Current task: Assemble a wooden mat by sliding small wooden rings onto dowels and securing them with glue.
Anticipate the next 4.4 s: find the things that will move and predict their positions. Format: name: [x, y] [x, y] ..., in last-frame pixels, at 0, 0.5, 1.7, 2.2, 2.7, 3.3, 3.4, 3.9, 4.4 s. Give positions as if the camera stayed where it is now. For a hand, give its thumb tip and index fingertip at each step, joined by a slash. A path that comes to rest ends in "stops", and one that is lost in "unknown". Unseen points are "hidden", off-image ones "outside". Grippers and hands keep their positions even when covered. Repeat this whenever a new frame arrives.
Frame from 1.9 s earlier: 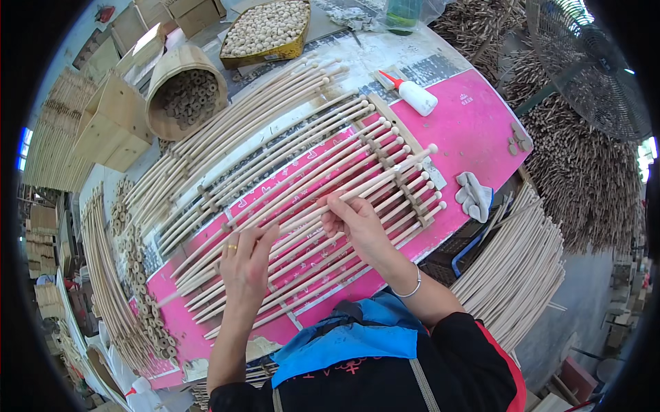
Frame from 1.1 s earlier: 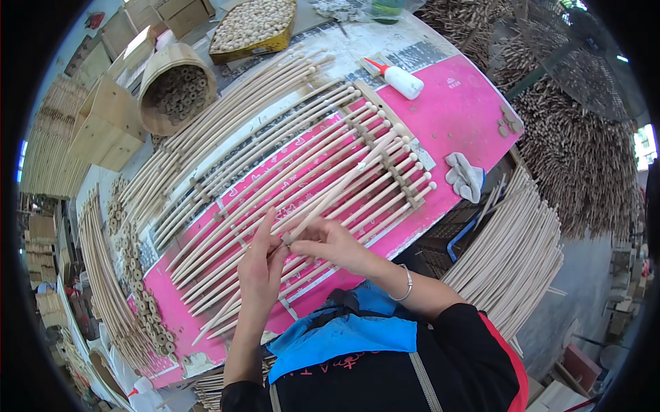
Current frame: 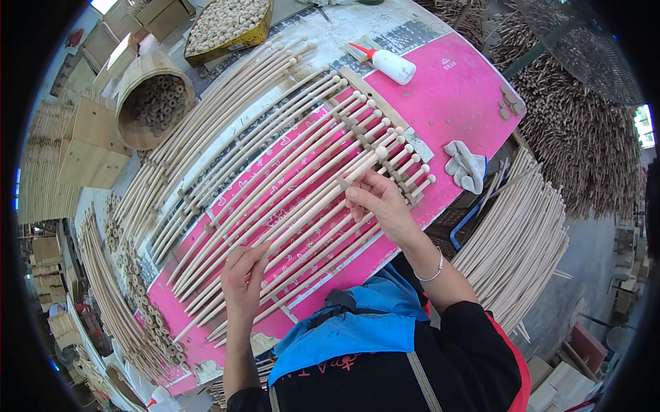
ball-tipped wooden dowel with ring: [280, 239] [292, 219] [285, 224] hidden hidden hidden hidden hidden hidden
ball-tipped wooden dowel with ring: [243, 164] [243, 164] [244, 163] [263, 210] [286, 234] [292, 243] [292, 245] [296, 254] [307, 247]
left hand: [263, 260]/[265, 244] [276, 204]/[278, 191] [230, 183]/[228, 170] [234, 237]/[237, 222] [247, 286]/[233, 260] [273, 273]/[257, 237] [269, 276]/[257, 243] [276, 278]/[278, 260] [290, 263]/[293, 249]
right hand: [351, 186]/[343, 185] [369, 179]/[359, 178] [351, 197]/[341, 195] [301, 177]/[287, 172] [304, 213]/[290, 225] [318, 231]/[305, 218] [344, 208]/[331, 194] [374, 202]/[360, 188] [386, 194]/[378, 192]

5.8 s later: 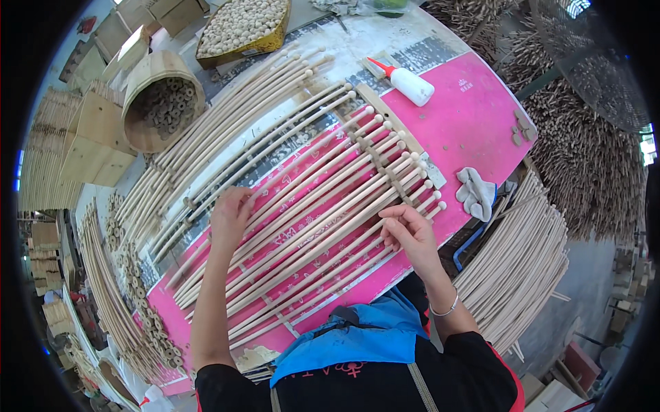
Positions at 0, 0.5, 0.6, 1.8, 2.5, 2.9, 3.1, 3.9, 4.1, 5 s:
ball-tipped wooden dowel with ring: [247, 167] [282, 226] [286, 227] [283, 264] [282, 259] [279, 253] [276, 249] [269, 183] [269, 185] [264, 187]
left hand: [249, 201]/[247, 194] [251, 262]/[251, 249] [233, 288]/[225, 269] [264, 290]/[257, 264] [263, 284]/[265, 268] [262, 275]/[263, 259] [258, 271]/[259, 256] [270, 185]/[272, 178] stops
right hand: [389, 219]/[380, 215] [307, 206]/[295, 209] [318, 204]/[306, 210] [344, 218]/[335, 206] [353, 217]/[343, 205] [350, 207]/[339, 196] [347, 192]/[342, 194] [366, 186]/[350, 189] [363, 191]/[348, 193] [352, 128]/[348, 119]

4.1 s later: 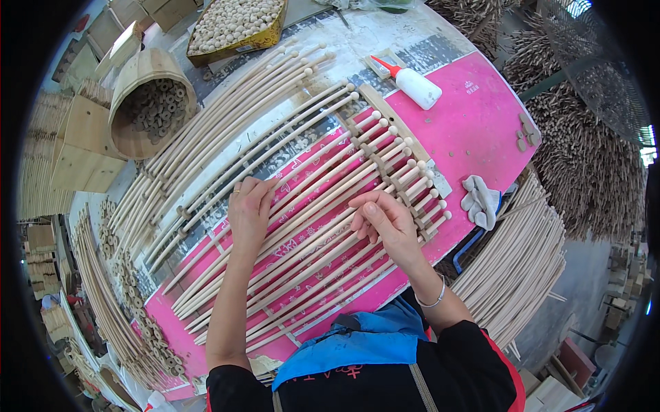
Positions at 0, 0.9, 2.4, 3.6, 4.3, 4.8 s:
ball-tipped wooden dowel with ring: [265, 192] [260, 195] [251, 209] stops
ball-tipped wooden dowel with ring: [245, 173] [245, 173] [257, 225] [284, 267] [283, 267] [274, 276]
left hand: [272, 191]/[274, 182] [269, 191]/[270, 183] [231, 253]/[234, 237] [271, 300]/[250, 262] [266, 307]/[255, 275] [260, 309]/[259, 287]
right hand: [368, 204]/[351, 205] [353, 131]/[348, 122] [295, 196]/[280, 197] [288, 278]/[277, 264] [316, 238]/[307, 229] [338, 228]/[323, 205]

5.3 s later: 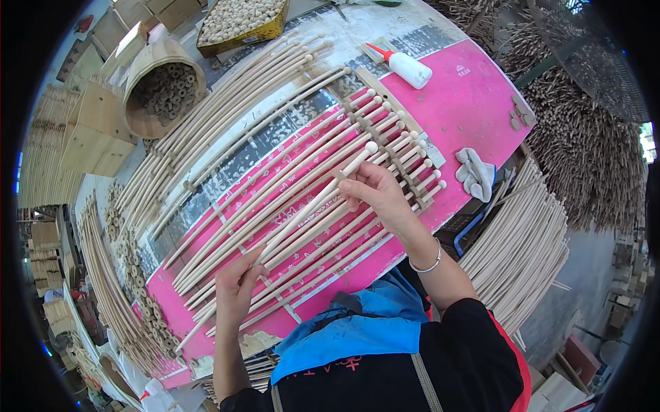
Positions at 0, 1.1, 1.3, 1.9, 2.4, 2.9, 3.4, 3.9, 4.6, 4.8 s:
ball-tipped wooden dowel with ring: [275, 243] [268, 168] [268, 168] [264, 172] stops
ball-tipped wooden dowel with ring: [243, 141] [243, 141] [243, 141] [243, 141] [243, 141] [245, 152] [251, 206] [264, 217] [259, 235] [257, 242]
left hand: [258, 269]/[261, 247] [272, 181]/[276, 163] [275, 180]/[278, 162] [272, 179]/[271, 157] [255, 175]/[251, 156] [221, 173]/[221, 163] [211, 241]/[211, 234] [218, 275]/[207, 260] [252, 255]/[239, 224] [249, 260]/[245, 240]
right hand: [342, 182]/[336, 176] [392, 166]/[384, 162] [389, 168]/[380, 163] [376, 178]/[368, 173] [374, 167]/[364, 164] [360, 180]/[349, 176] [298, 161]/[286, 174] [338, 150]/[327, 161] [286, 207]/[276, 201] [308, 188]/[302, 186]

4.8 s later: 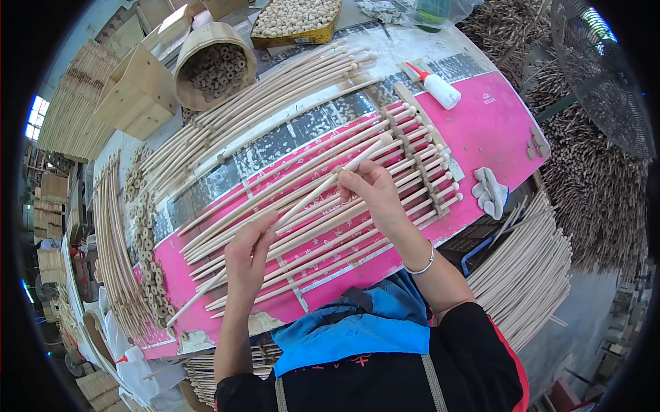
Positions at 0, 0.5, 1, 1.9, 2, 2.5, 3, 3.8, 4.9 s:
ball-tipped wooden dowel with ring: [280, 221] [282, 217] [278, 201] [298, 152] [298, 152] [297, 149] [293, 153] [282, 155] [282, 155]
ball-tipped wooden dowel with ring: [269, 129] [269, 129] [269, 129] [269, 129] [269, 129] [269, 129] [269, 129] [272, 134] [281, 172]
left hand: [271, 235]/[272, 214] [273, 229]/[276, 212] [275, 205]/[279, 191] [317, 139]/[322, 133] [318, 139]/[322, 134] [320, 136]/[324, 130] [319, 136]/[324, 130] [264, 137]/[268, 129] [245, 213]/[249, 196]
right hand: [342, 175]/[335, 174] [348, 172]/[341, 164] [361, 157]/[358, 166] [360, 173]/[349, 176] [358, 175]/[347, 177] [384, 105]/[377, 98] [382, 111]/[378, 106] [356, 130]/[352, 123] [381, 106]/[384, 106]

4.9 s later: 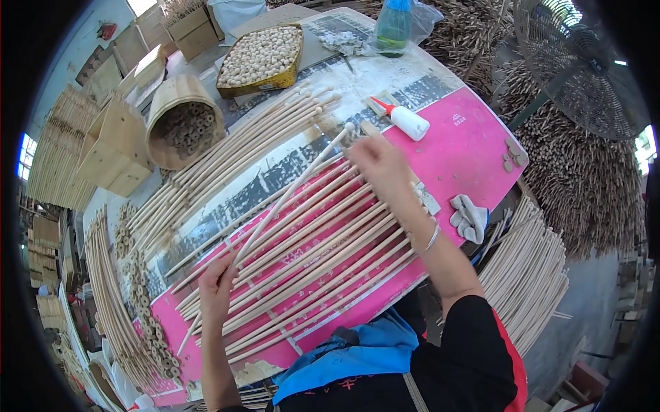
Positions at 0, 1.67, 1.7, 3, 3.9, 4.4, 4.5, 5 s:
white glue bottle with red nozzle: [407, 122] [375, 138] [375, 138] [419, 130] stops
ball-tipped wooden dowel with ring: [263, 224] [261, 213] [261, 213] [255, 263] [280, 313] [273, 305] [274, 304] [275, 295]
left hand: [232, 269]/[234, 253] [245, 231]/[249, 217] [245, 231]/[249, 217] [229, 309]/[209, 285] [268, 332]/[250, 307] [257, 327]/[256, 313] [256, 325]/[256, 312] [257, 317]/[257, 304]
right hand: [351, 152]/[355, 149] [380, 143]/[383, 127] [380, 143]/[383, 127] [335, 186]/[327, 198] [301, 294]/[289, 282] [328, 250]/[318, 231] [330, 249]/[322, 231] [336, 248]/[331, 242]

